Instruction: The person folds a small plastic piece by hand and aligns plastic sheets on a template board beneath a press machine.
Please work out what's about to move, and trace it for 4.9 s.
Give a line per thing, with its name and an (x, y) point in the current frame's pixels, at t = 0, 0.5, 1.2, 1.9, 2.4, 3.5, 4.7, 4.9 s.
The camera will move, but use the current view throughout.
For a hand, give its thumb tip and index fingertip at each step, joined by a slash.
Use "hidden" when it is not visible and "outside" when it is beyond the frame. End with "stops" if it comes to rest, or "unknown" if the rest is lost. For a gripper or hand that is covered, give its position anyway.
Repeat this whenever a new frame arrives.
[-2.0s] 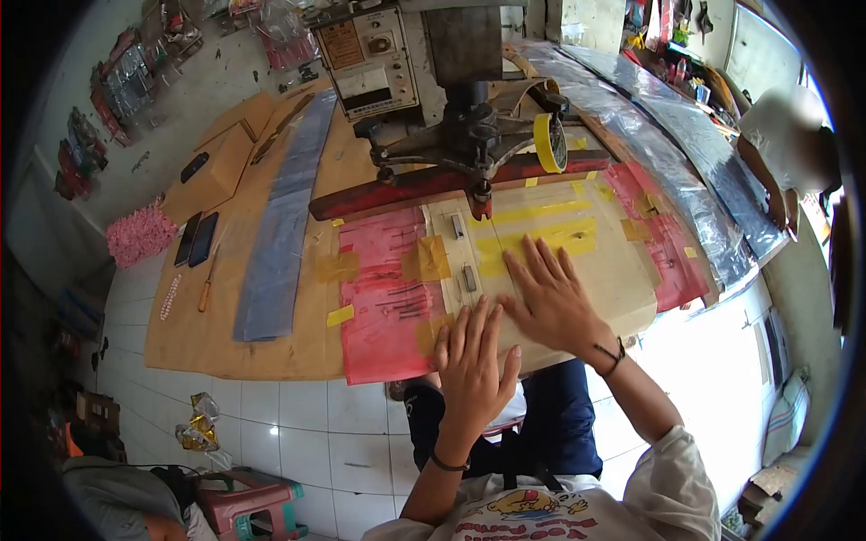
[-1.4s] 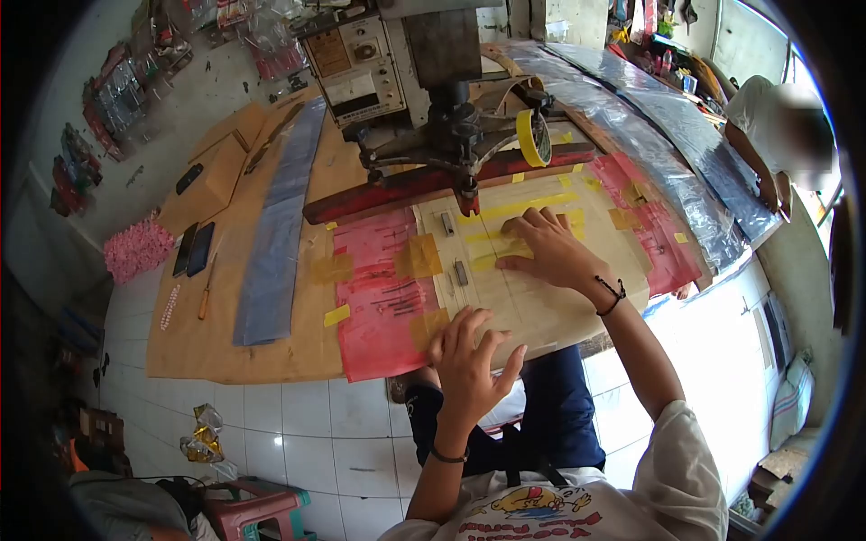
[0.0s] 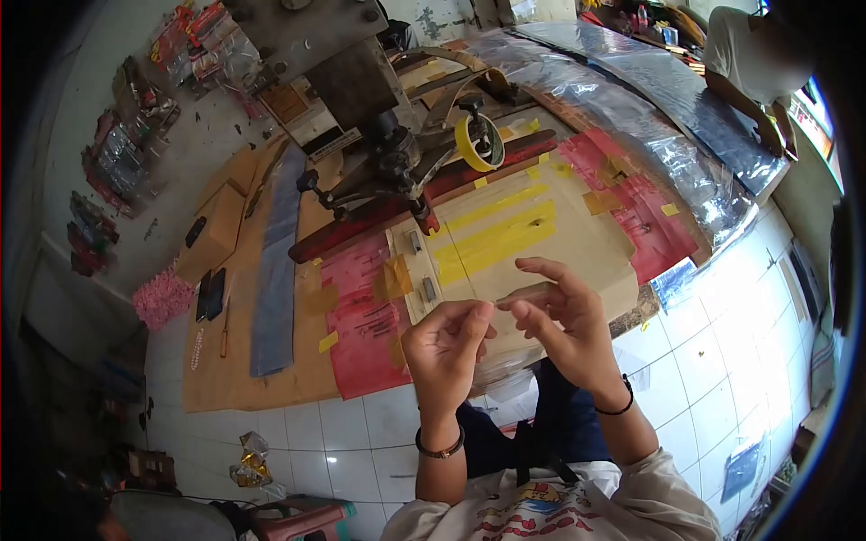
small clear plastic piece: (495, 306) (496, 315) (468, 332) (441, 334) (431, 324) hidden hidden hidden
clear plastic sheet: hidden hidden hidden hidden hidden hidden (487, 312) (496, 287)
left hand: (485, 310)/(487, 303) (483, 315)/(487, 302) (453, 342)/(455, 309) (410, 340)/(401, 287) (414, 329)/(391, 282) (435, 420)/(437, 413) (474, 364)/(469, 326) (487, 339)/(471, 305)
right hand: (517, 307)/(516, 270) (502, 310)/(497, 281) (484, 333)/(475, 301) (482, 317)/(478, 275) (452, 321)/(460, 268) (525, 360)/(524, 347) (507, 309)/(484, 285) (526, 257)/(515, 230)

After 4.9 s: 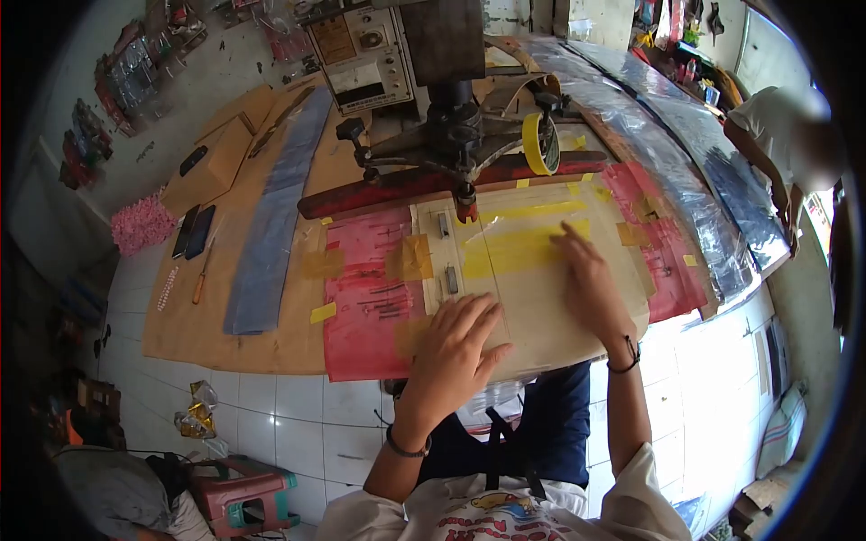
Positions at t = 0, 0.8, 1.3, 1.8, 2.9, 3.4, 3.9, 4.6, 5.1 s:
clear plastic sheet: (525, 295) (506, 298) (488, 294) (481, 301) (480, 298) (483, 297) (491, 295) stops
left hand: (508, 347)/(498, 308) (513, 345)/(481, 294) (490, 317)/(457, 270) (486, 317)/(461, 276) (479, 312)/(454, 277) (476, 307)/(457, 274) (451, 309)/(453, 270) (464, 305)/(459, 279) (465, 303)/(461, 281)
right hand: (558, 272)/(554, 241) (494, 272)/(488, 239) (481, 273)/(478, 233) (479, 280)/(478, 238) (474, 266)/(474, 225) (477, 262)/(477, 225) (515, 299)/(510, 260) stops

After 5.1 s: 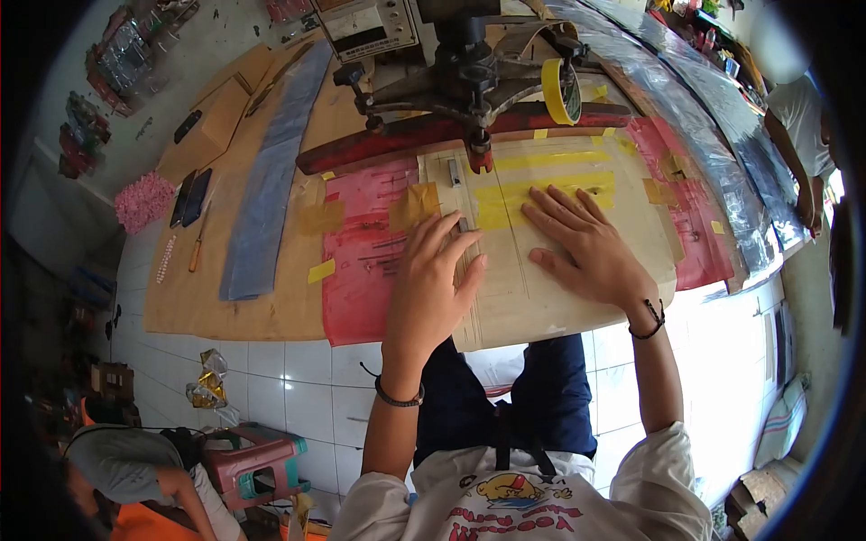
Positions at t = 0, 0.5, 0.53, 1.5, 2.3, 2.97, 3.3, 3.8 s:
clear plastic sheet: (509, 250) (509, 251) (509, 250) hidden (527, 275) (514, 253) (512, 248) (503, 233)

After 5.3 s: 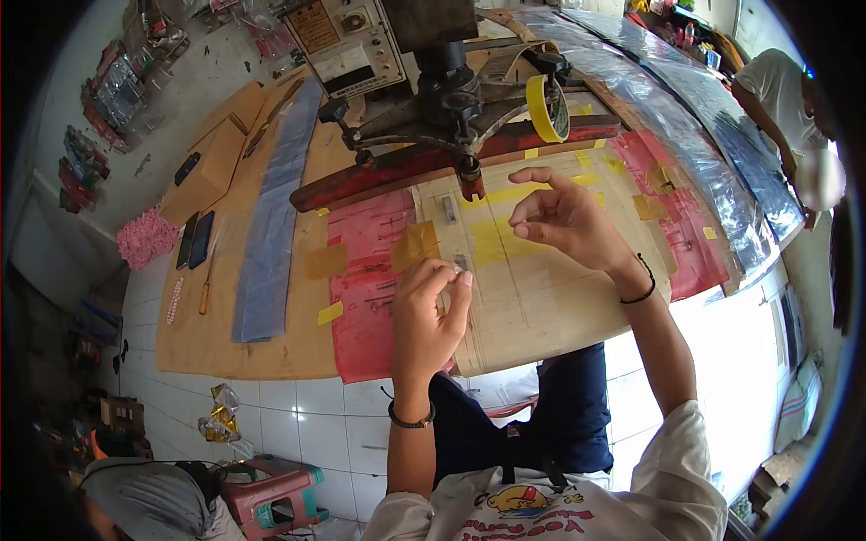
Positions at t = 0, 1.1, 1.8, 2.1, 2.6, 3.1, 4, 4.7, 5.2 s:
clear plastic sheet: (492, 257) (483, 271) (508, 282) (506, 279) (506, 290) stops
left hand: (470, 277)/(463, 281) (455, 281)/(447, 273) (500, 296)/(488, 261) (497, 301)/(484, 262) (487, 295)/(476, 254) (485, 296)/(472, 259) (490, 297)/(474, 262) stops
right hand: (518, 236)/(509, 180) (509, 253)/(505, 247) (530, 289)/(518, 247) (517, 249)/(505, 213) (521, 279)/(510, 242) unknown

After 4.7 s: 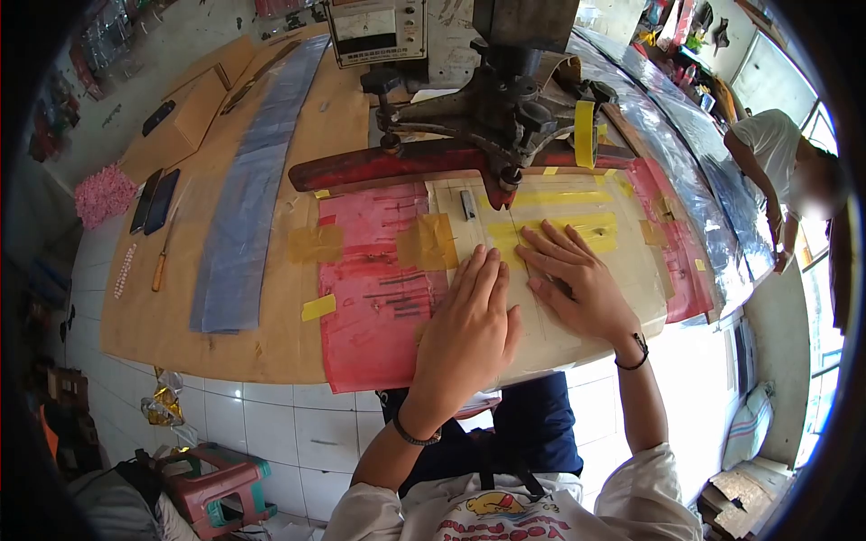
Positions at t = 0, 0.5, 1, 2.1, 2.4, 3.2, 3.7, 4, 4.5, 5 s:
clear plastic sheet: (524, 295) (522, 295) (523, 294) (545, 329) (547, 337) (544, 331) (537, 322) (534, 318) (542, 316) (526, 305)
left hand: (513, 308)/(499, 265) (514, 309)/(501, 267) (514, 309)/(502, 269) (515, 311)/(512, 283) (520, 323)/(519, 297) (522, 370)/(529, 336) (510, 360)/(522, 337) (508, 355)/(521, 338) (530, 369)/(527, 336) (529, 370)/(525, 337)

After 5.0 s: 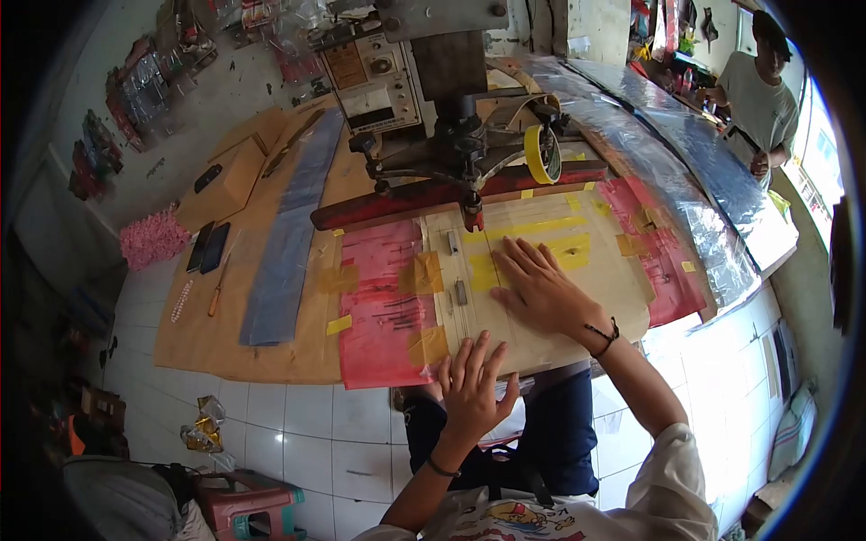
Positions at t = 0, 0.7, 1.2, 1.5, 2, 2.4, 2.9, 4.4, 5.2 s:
right hand: (498, 293)/(501, 252) (475, 261)/(477, 220) (489, 262)/(495, 227) (520, 300)/(518, 266) stops

